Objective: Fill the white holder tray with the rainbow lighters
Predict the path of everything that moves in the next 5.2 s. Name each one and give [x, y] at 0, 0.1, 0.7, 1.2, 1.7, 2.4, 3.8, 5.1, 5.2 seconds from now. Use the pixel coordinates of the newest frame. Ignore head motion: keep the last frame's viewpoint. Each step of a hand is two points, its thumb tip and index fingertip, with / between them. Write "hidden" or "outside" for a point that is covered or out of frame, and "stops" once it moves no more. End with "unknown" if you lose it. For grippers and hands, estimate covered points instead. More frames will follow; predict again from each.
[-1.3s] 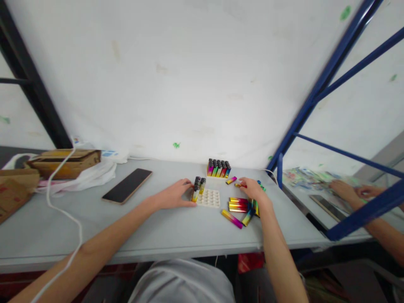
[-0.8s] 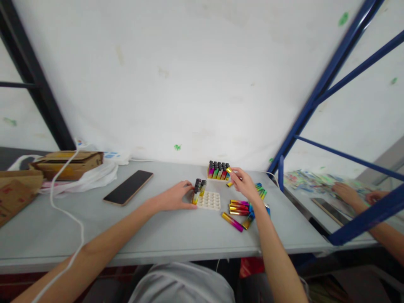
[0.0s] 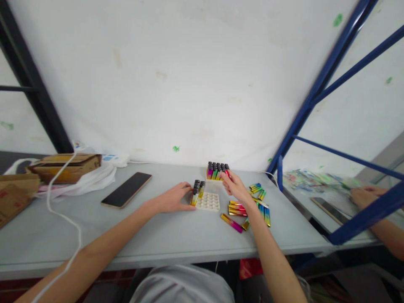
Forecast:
red and gold lighter: [227, 175] [227, 176] [230, 179] [211, 195] [201, 193] [201, 193] [201, 193] hidden hidden
blue and gold lighter: hidden hidden hidden [243, 188] [243, 188] hidden [222, 176] [204, 194] [203, 196]

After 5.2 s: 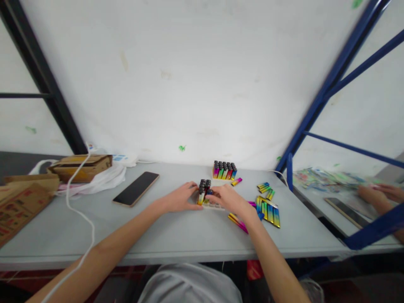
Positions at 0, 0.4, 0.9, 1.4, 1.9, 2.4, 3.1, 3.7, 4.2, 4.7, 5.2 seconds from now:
magenta and gold lighter: [237, 182] [237, 182] [240, 186] [244, 183] [242, 179] [227, 175] [225, 180] [224, 177] [209, 199] [206, 197] [203, 197]
right hand: [205, 196]/[208, 201] [214, 192]/[220, 198] [243, 189]/[238, 185] [242, 183]/[245, 184] [245, 183]/[242, 181] [222, 172]/[225, 176] [218, 176]/[221, 186] [217, 174]/[220, 182] [208, 193]/[215, 204] [202, 200]/[210, 206] [251, 197]/[247, 196]

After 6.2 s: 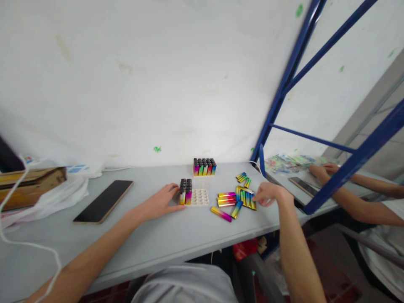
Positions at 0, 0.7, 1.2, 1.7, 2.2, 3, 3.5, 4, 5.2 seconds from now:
white holder tray: [195, 198] [195, 198] [195, 198] [186, 201] [187, 203] stops
blue and gold lighter: [254, 200] [244, 166] [214, 172] [206, 172] [194, 187] [191, 187] stops
magenta and gold lighter: [222, 214] [222, 214] [222, 214] [222, 214] [222, 214] [222, 214] [221, 213] [206, 179] [203, 179]
left hand: [186, 206]/[183, 192] [182, 207]/[181, 192] [178, 210]/[179, 191] [182, 210]/[181, 191] stops
right hand: [254, 202]/[259, 201] [239, 169]/[239, 171] [206, 168]/[213, 179] [200, 172]/[202, 179] [191, 186]/[197, 192] [207, 184]/[207, 184] [223, 216]/[224, 213] [207, 179]/[206, 178] [197, 177]/[197, 185]

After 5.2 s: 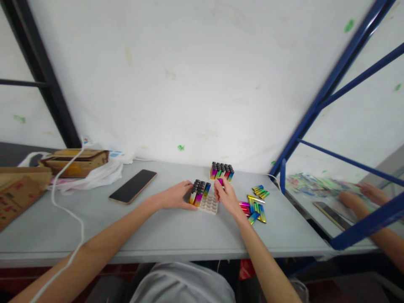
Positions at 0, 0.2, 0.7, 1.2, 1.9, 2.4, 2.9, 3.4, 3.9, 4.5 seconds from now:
magenta and gold lighter: [221, 183] [215, 190] [206, 193] [206, 191] [206, 191] [206, 191] [206, 191] [206, 191] hidden hidden
pink and gold lighter: [240, 203] [240, 203] [240, 203] [240, 203] [240, 203] [236, 189] [220, 180] [218, 188] [209, 197] [205, 196]
right hand: [215, 180]/[214, 187] [211, 184]/[213, 190] [204, 191]/[208, 196] [204, 193]/[210, 198] [248, 204]/[244, 201] [234, 187]/[235, 186] [214, 178]/[214, 182] [211, 186]/[216, 196] [206, 190]/[213, 199] [204, 192]/[212, 201]

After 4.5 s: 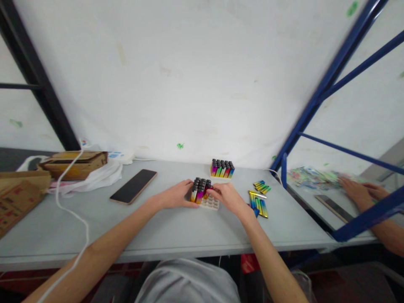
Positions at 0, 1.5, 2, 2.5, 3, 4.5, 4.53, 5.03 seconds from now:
blue and gold lighter: hidden [235, 179] [228, 181] [226, 179] [223, 181] [205, 195] stops
right hand: [204, 189]/[213, 198] [233, 171]/[231, 179] [227, 168]/[226, 186] [226, 169]/[220, 183] [222, 172]/[217, 181] [211, 199]/[215, 200] [215, 197]/[219, 199] [258, 195]/[254, 193]

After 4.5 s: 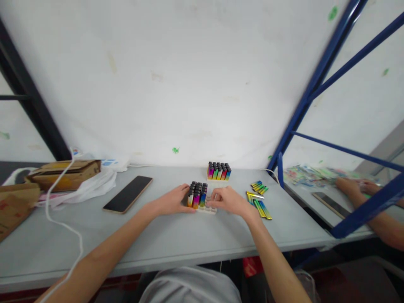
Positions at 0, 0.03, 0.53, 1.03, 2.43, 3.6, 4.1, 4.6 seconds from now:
silver and gold lighter: [256, 195] [256, 195] [256, 195] [247, 179] [217, 183] [202, 202] stops
green and gold lighter: [263, 190] [263, 190] [263, 190] [263, 190] [263, 190] hidden [244, 187] [244, 186]
right hand: [208, 203]/[213, 204] [212, 201]/[216, 202] [256, 196]/[252, 194] [243, 180]/[246, 180] [212, 182]/[215, 190] [234, 186]/[234, 186] [238, 188]/[234, 187] [243, 190]/[241, 184]

